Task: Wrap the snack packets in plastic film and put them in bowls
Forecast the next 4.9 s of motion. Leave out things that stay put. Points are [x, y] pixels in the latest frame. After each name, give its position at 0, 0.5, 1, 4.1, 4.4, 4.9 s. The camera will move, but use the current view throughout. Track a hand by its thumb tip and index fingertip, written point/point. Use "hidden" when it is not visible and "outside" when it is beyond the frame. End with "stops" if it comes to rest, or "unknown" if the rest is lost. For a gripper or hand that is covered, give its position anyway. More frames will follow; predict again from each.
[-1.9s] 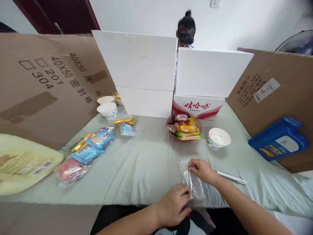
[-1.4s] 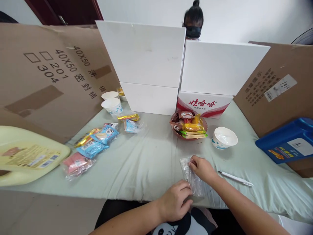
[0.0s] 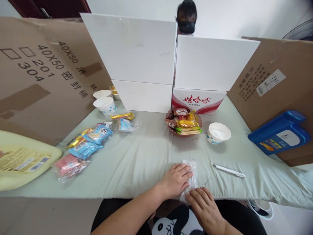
clear plastic film: [190, 179] [188, 178] [186, 173] hidden hidden hidden
clear plastic film: [131, 125] [131, 125] [131, 125] [143, 143] [175, 159] [178, 161]
blue snack packet: [126, 125] [126, 125] [126, 125] [144, 144] [175, 159] [178, 161]
white utility knife: [229, 170] [229, 170] [229, 170] [221, 167] [201, 165] [215, 166]
left hand: [190, 184]/[194, 174] [185, 180]/[189, 168] [179, 176]/[187, 162] [139, 140]/[138, 135] [174, 160]/[170, 150] [175, 171]/[174, 153]
right hand: [197, 202]/[186, 196] [196, 190]/[188, 189] [188, 163]/[187, 165] [225, 177]/[220, 167] [205, 168]/[198, 162] [219, 167]/[211, 164]

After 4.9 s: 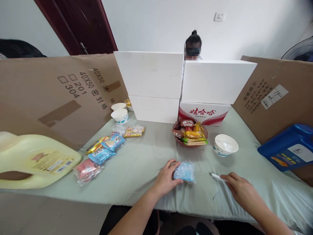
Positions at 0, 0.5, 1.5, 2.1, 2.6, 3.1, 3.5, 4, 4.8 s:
clear plastic film: [185, 172] [183, 175] [184, 171] [187, 189] [195, 188] [191, 190] [183, 187] [188, 188] [182, 178]
blue snack packet: [184, 172] [186, 176] [184, 179] [182, 179] [199, 152] [190, 133] [190, 128] stops
white utility knife: [223, 180] [243, 191] stops
left hand: [182, 183]/[181, 163] [171, 165]/[170, 167] [179, 178]/[181, 175] [178, 192]/[177, 189] [177, 206]/[176, 173] [178, 194]/[176, 173] [179, 178]/[177, 161] [163, 191]/[173, 183] [158, 164]/[160, 164]
right hand: [228, 181]/[220, 178] [188, 199]/[180, 195] [193, 184]/[188, 183] [182, 188]/[180, 166] [197, 157]/[195, 143] [185, 141]/[184, 133] [184, 185]/[188, 163] [215, 226]/[207, 192] [206, 173]/[205, 168]

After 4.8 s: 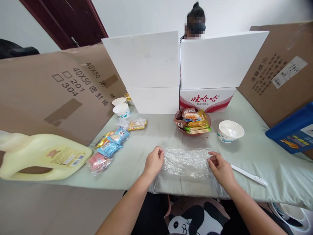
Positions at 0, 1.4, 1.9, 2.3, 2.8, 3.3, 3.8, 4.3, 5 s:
clear plastic film: [186, 164] [185, 161] [186, 162] [191, 164] [191, 163] [192, 159] [191, 163] stops
left hand: [162, 153]/[163, 153] [186, 167]/[185, 151] [163, 152]/[163, 147] [167, 176]/[170, 177] [164, 172]/[167, 176] [167, 172]/[168, 174] [167, 159]/[168, 160] [168, 155]/[167, 155] [173, 160]/[172, 151]
right hand: [209, 159]/[208, 154] [186, 164]/[187, 150] [206, 174]/[207, 160] [215, 185]/[210, 181] [217, 184]/[212, 180] [219, 174]/[215, 172] [217, 167]/[214, 167] [212, 159]/[213, 161] [203, 186]/[208, 164]

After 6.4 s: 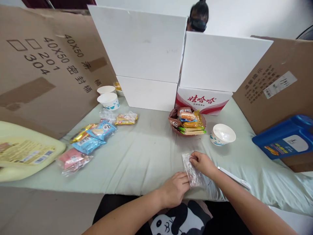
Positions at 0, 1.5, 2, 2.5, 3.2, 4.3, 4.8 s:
clear plastic film: [193, 170] [191, 186] [189, 175] [188, 169] [185, 174] hidden hidden
left hand: [188, 191]/[196, 188] [188, 179]/[194, 176] [183, 173]/[193, 161] [186, 173]/[189, 170] [174, 171]/[180, 164] [172, 165]/[174, 157] [142, 125]/[140, 118]
right hand: [192, 159]/[191, 160] [194, 201]/[188, 191] [195, 171]/[191, 168] [190, 166]/[189, 164] [178, 191]/[181, 164] unknown

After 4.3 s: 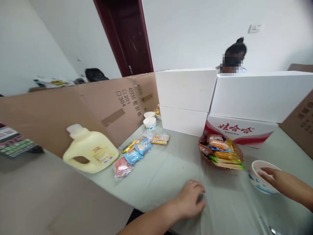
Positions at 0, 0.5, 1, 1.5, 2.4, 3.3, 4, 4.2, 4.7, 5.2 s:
bunch of gold snack bars: [160, 139] [163, 140] [178, 162] [194, 190] [214, 206] [224, 208] [224, 214] [222, 210] [215, 207] [241, 189]
clear plastic film: [160, 138] [161, 140] [175, 157] [191, 188] [212, 208] [207, 202] [213, 220] [220, 221] [217, 225] [224, 222]
white utility knife: [274, 231] outside outside outside hidden outside stops
left hand: [201, 199]/[204, 189] [173, 146]/[172, 139] [177, 159]/[166, 142] [191, 185]/[196, 181] [210, 222]/[216, 214] [193, 182]/[194, 173] outside [207, 220]/[214, 211] [213, 225]/[216, 196] [213, 234]/[210, 196]

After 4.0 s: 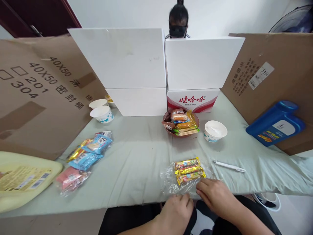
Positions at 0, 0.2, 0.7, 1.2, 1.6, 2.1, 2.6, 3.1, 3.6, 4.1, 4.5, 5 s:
bunch of gold snack bars: [189, 170] [187, 168] [182, 169] [197, 148] [178, 116] [177, 117] [182, 117] stops
clear plastic film: [182, 178] [186, 177] [185, 181] [189, 176] [192, 173] [193, 178] [175, 174] [178, 174] [181, 172] [181, 174] [171, 170] [167, 171]
left hand: [188, 204]/[189, 202] [175, 182]/[180, 173] [181, 182]/[181, 161] [183, 188]/[178, 162] [182, 190]/[179, 164] [182, 184]/[178, 164] [166, 162]/[166, 154] [165, 163]/[160, 149] [165, 202]/[168, 201] [152, 191]/[152, 188] [152, 167]/[152, 161] [149, 160]/[147, 153]
right hand: [200, 190]/[199, 193] [202, 189]/[201, 191] [184, 181]/[182, 160] [200, 155]/[192, 139] [181, 122]/[176, 110] [178, 121]/[177, 110] [183, 195]/[178, 173] [184, 162]/[190, 145] [217, 206]/[205, 191] [205, 177]/[203, 177] [195, 164]/[193, 159] [196, 165]/[195, 165]

